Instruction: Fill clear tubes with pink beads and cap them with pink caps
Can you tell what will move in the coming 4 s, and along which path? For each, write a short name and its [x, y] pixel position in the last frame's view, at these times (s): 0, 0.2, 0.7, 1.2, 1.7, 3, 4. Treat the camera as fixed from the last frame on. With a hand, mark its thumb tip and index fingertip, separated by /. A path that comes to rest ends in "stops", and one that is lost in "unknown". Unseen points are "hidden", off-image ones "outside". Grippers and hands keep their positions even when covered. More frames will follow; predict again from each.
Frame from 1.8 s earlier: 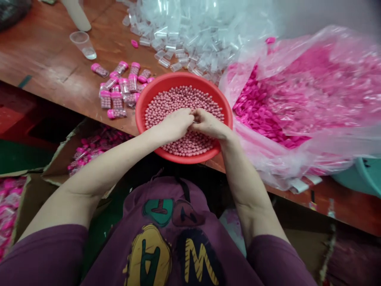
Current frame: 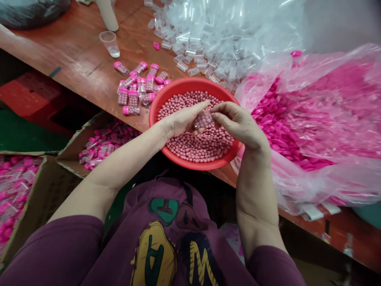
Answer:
clear plastic tube: [203, 121] [205, 118] [206, 110] [203, 110] [206, 113] [202, 107] [199, 104]
pink flip cap: hidden hidden hidden hidden [224, 101] [211, 107] [205, 100]
left hand: [217, 92]/[209, 120] [216, 87]/[211, 118] [207, 90]/[207, 106] [206, 95]/[211, 106] [214, 107]/[214, 108] [221, 104]/[212, 106] [207, 102]/[204, 103]
right hand: [210, 115]/[208, 114] [214, 106]/[212, 105] [259, 139]/[264, 143] [234, 114]/[235, 104] [218, 100]/[220, 97] [221, 99]/[221, 94] [195, 119]/[202, 95]

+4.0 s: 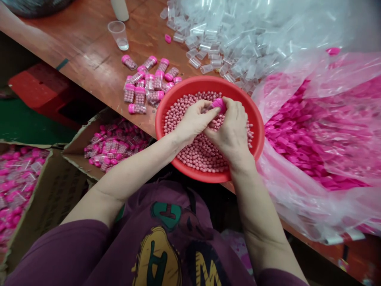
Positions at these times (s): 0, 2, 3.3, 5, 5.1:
bunch of empty clear tubes: hidden hidden [261, 78] [209, 153] [209, 153]
left hand: [221, 106]/[217, 108] [204, 66]/[201, 56] [229, 104]/[255, 70] [221, 111]/[231, 97] [224, 114]/[225, 104]
right hand: [205, 123]/[215, 98] [239, 100]/[245, 91] [231, 110]/[247, 73] [217, 120]/[217, 117] [219, 118]/[221, 116]

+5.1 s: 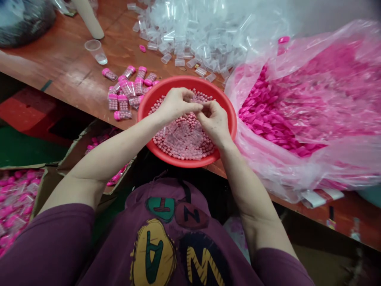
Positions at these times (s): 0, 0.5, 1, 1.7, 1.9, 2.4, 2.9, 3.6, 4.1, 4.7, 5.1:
clear plastic tube: hidden hidden [204, 104] [185, 106] [183, 102] [183, 109] [181, 112] [185, 107] [180, 106] [185, 104] [188, 108]
pink flip cap: hidden hidden hidden [189, 91] [189, 92] [187, 93] [183, 102] [185, 96] [179, 95] [185, 95] [188, 100]
left hand: [198, 106]/[198, 98] [185, 109]/[186, 110] [205, 114]/[211, 108] [191, 97]/[195, 96] [190, 93]/[195, 93] [189, 101]/[191, 101] [187, 104]/[186, 105] [197, 107]/[195, 104] [199, 99]/[191, 106] [194, 104]/[192, 105] [195, 107]/[193, 109]
right hand: [195, 110]/[197, 108] [263, 110]/[258, 108] [260, 115]/[261, 113] [203, 89]/[200, 85] [196, 95]/[196, 90] [197, 96]/[195, 92] [189, 103]/[186, 100] [195, 96]/[191, 96] [192, 103]/[184, 100] [186, 115]/[189, 94] [187, 116]/[190, 100]

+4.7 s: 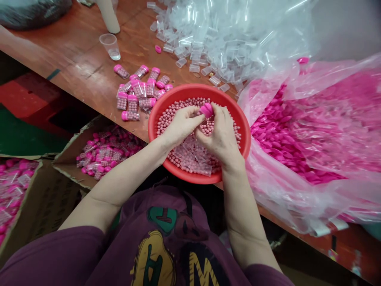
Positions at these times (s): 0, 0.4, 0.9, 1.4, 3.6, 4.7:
clear plastic tube: [202, 116] [204, 120] [175, 85] [119, 109] stops
pink flip cap: [207, 110] [208, 114] [179, 80] [122, 103] stops
left hand: [208, 116]/[207, 117] [209, 119]/[208, 121] [190, 87]/[191, 90] unknown
right hand: [198, 125]/[204, 104] [198, 126]/[203, 110] [202, 117]/[210, 104] [208, 123]/[204, 119] unknown

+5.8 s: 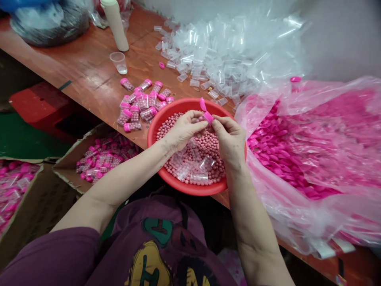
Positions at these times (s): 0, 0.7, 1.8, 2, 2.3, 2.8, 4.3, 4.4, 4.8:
clear plastic tube: [201, 121] [204, 132] [202, 126] [202, 129] [198, 113] hidden hidden hidden hidden
pink flip cap: [206, 112] [213, 124] [207, 120] [207, 123] [200, 106] hidden hidden hidden hidden
left hand: [213, 121]/[206, 116] [216, 133]/[212, 129] [208, 122]/[207, 128] [209, 123]/[205, 129] [197, 108]/[198, 111] unknown
right hand: [210, 118]/[208, 117] [224, 111]/[210, 112] [198, 132]/[206, 114] [195, 131]/[203, 121] [195, 127]/[204, 111] [193, 136]/[191, 123] unknown

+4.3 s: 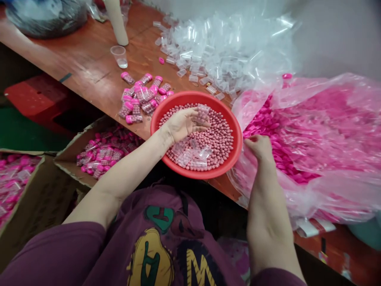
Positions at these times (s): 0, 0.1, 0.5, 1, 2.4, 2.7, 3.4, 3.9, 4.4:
clear plastic tube: [202, 114] [204, 115] [201, 119] [199, 118] [197, 124] [199, 117] [198, 118] hidden hidden
pink flip cap: hidden hidden [201, 105] [201, 105] [210, 112] [205, 108] [202, 113] hidden hidden
left hand: [200, 114]/[205, 112] [200, 110]/[206, 113] [204, 113]/[205, 113] [206, 112]/[205, 112] [210, 114]/[206, 118] [204, 106]/[204, 111] [200, 120]/[202, 123] [173, 106]/[181, 103] [193, 120]/[194, 124]

